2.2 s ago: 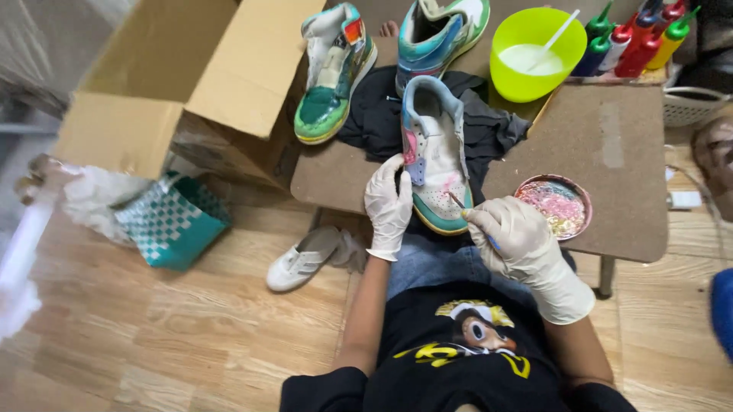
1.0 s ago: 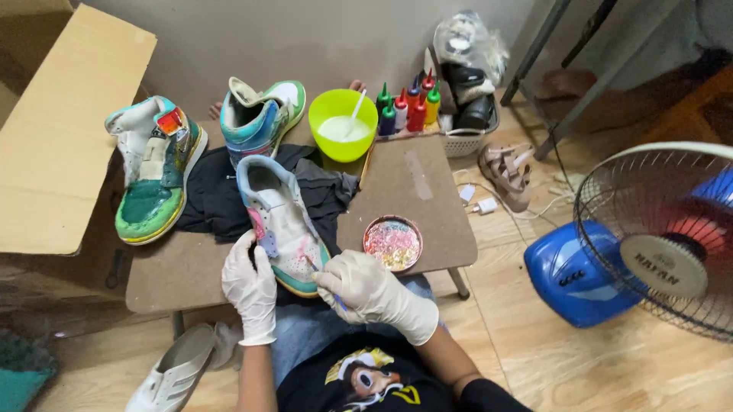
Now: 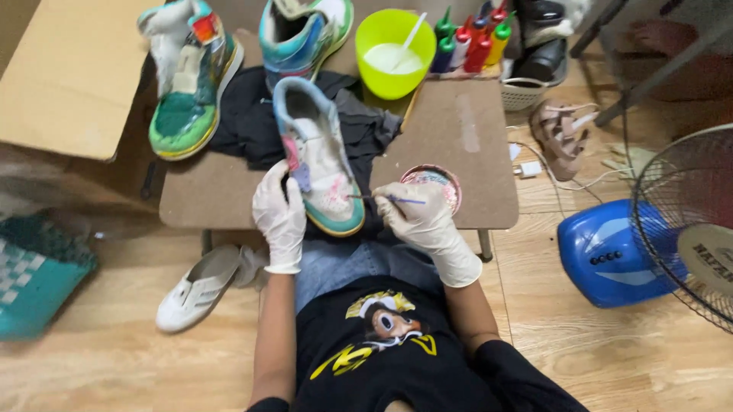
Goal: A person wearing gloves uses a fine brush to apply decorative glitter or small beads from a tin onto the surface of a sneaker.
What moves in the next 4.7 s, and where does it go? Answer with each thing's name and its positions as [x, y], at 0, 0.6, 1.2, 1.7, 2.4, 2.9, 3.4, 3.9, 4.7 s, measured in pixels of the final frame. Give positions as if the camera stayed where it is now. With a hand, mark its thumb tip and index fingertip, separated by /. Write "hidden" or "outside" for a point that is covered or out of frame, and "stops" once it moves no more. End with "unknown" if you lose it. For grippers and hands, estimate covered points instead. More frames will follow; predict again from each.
thin blue paintbrush: [387, 198] [390, 191] [385, 194] [376, 196] [384, 192] [384, 201] [376, 197] [383, 197] [475, 170]
left hand: [291, 179]/[288, 164] [291, 180]/[288, 164] [317, 189]/[288, 155] [298, 181]/[290, 156] [310, 186]/[294, 161] [295, 182]/[294, 162] [298, 183]/[294, 162] [297, 184]/[293, 162] [450, 241]/[466, 217]
right hand: [377, 198]/[374, 196] [377, 191]/[371, 188] [374, 193]/[367, 189] [368, 192]/[363, 187] [375, 190]/[368, 183] [370, 200]/[366, 197] [367, 195]/[365, 193] [377, 190]/[374, 189] [473, 169]/[459, 162]

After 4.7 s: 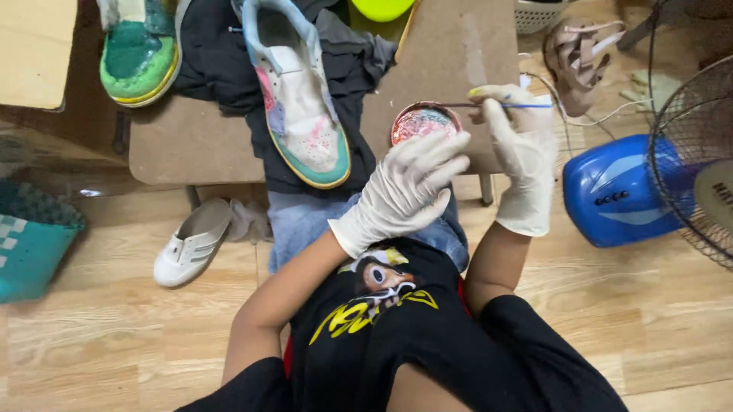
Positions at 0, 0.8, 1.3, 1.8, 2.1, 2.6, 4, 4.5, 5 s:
thin blue paintbrush: [487, 105] [479, 104] [444, 111] [440, 122] [439, 125] [446, 110] [467, 111] [478, 106] [490, 102]
left hand: [455, 189]/[476, 162] [440, 179]/[391, 121] [440, 176]/[394, 118] [437, 175]/[390, 120] [438, 175]/[393, 119] [441, 171]/[393, 116] [450, 175]/[394, 111] [446, 177]/[395, 113] [444, 178]/[396, 115]
right hand: [484, 104]/[468, 96] [474, 100]/[469, 98] [440, 106]/[436, 104] [434, 118]/[431, 119] [435, 119]/[428, 120] [437, 107]/[429, 110] [465, 101]/[458, 112] [481, 97]/[473, 105] [490, 95]/[485, 115]

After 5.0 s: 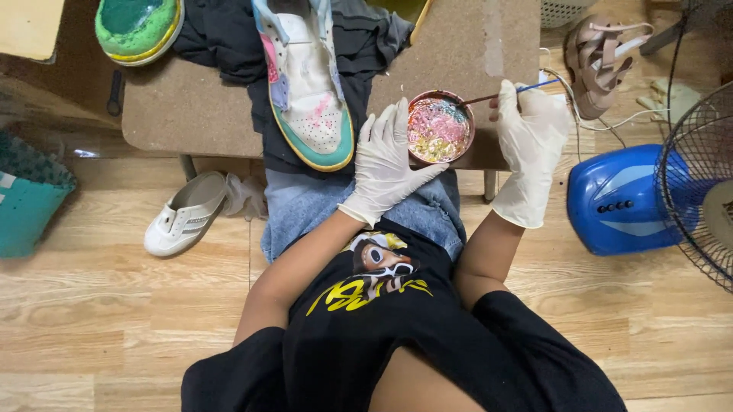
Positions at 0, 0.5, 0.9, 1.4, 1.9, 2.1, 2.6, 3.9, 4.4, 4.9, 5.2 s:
thin blue paintbrush: [504, 94] [508, 98] [498, 103] [511, 136] [515, 150] [509, 152] [511, 158] [517, 165] [547, 163] [566, 163] [562, 159]
round tin with colorful flecks: [439, 128] [433, 134] [430, 139] stops
left hand: [448, 170]/[404, 99] [430, 156]/[413, 110] [437, 166]/[416, 115] [432, 156]/[414, 133] [433, 167]/[429, 157] [433, 167]/[428, 162] [431, 175]/[429, 181] [423, 195]/[415, 194] [401, 185]/[396, 191] [407, 183]/[389, 168] [425, 194]/[383, 170]
right hand: [505, 86]/[497, 107] [511, 87]/[494, 112] [509, 87]/[490, 108] [523, 128]/[492, 134] [526, 140]/[499, 146] [522, 140]/[496, 147] [523, 149]/[495, 160] [540, 154]/[505, 165] [578, 152]/[540, 156] [589, 151]/[551, 161] [582, 149]/[549, 156]

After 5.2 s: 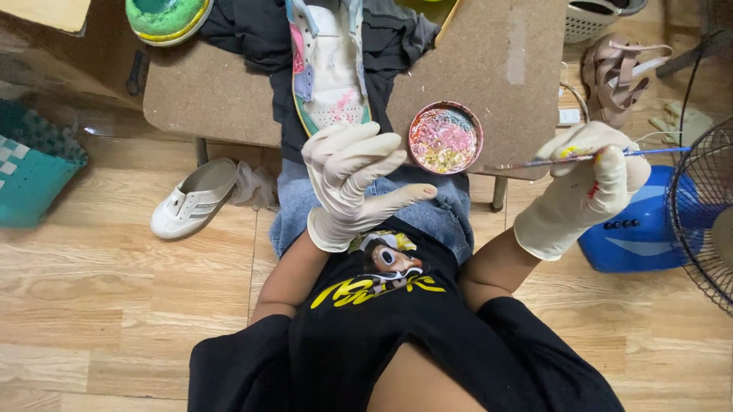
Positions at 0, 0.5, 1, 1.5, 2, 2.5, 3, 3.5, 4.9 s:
thin blue paintbrush: [584, 158] [502, 103] [482, 101] stops
left hand: [440, 185]/[402, 154] [428, 176]/[403, 167] [407, 154]/[385, 138] [430, 182]/[420, 178] [417, 191]/[414, 181] [422, 188]/[414, 179] [417, 195]/[423, 181] [422, 182]/[422, 175] [354, 111]/[321, 51]
right hand: [604, 150]/[568, 157] [502, 95]/[492, 105] [481, 87]/[485, 102] [485, 125]/[486, 111] [422, 193]/[423, 182] [425, 190]/[432, 179] [426, 174]/[442, 176] [438, 180]/[448, 172] [381, 132]/[357, 116]

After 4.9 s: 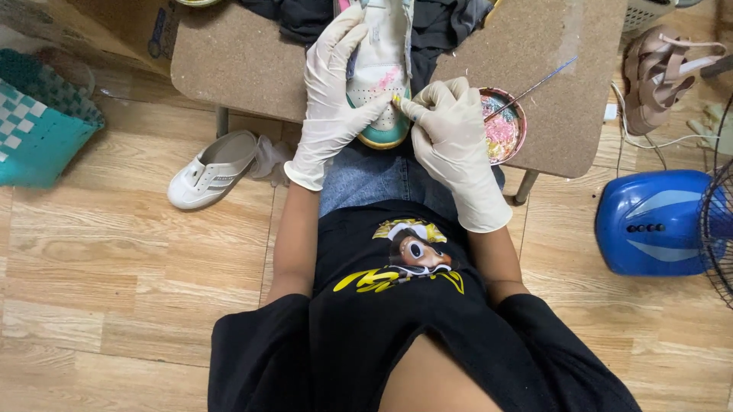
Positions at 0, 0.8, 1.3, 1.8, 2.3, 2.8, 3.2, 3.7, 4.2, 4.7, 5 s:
left hand: [394, 94]/[365, 25] [382, 80]/[354, 24] [390, 77]/[353, 20] [396, 90]/[354, 21] [398, 96]/[350, 22] [395, 91]/[353, 22] [392, 96]/[356, 22] [397, 98]/[350, 23] [389, 100]/[353, 20] [382, 81]/[353, 25] [379, 80]/[351, 23]
right hand: [417, 119]/[393, 99] [427, 117]/[398, 98] [416, 105]/[399, 107] [428, 104]/[403, 103] [416, 102]/[394, 103] [408, 103]/[398, 107] [416, 104]/[396, 100] [409, 102]/[398, 104] [407, 98]/[396, 97] [395, 113]/[405, 94] [398, 107]/[410, 78]

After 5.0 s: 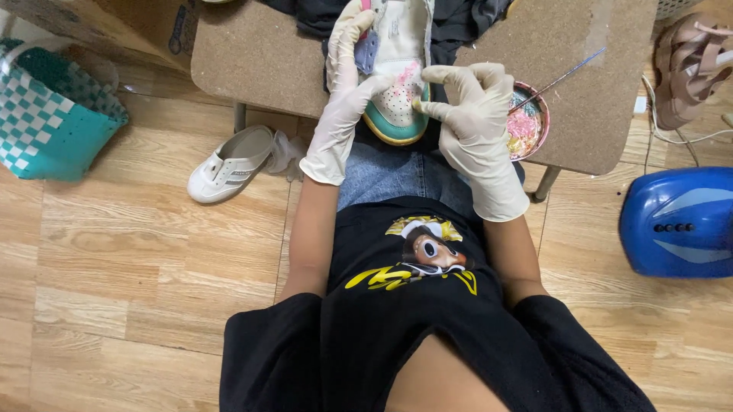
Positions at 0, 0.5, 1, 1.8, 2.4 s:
left hand: [397, 74]/[369, 17] [416, 96]/[370, 16] [398, 103]/[367, 18] [412, 93]/[365, 17] [386, 63]/[379, 29]
right hand: [415, 102]/[429, 73] [423, 88]/[445, 47] [414, 104]/[444, 42] [468, 100]/[421, 66] [459, 110]/[456, 103]

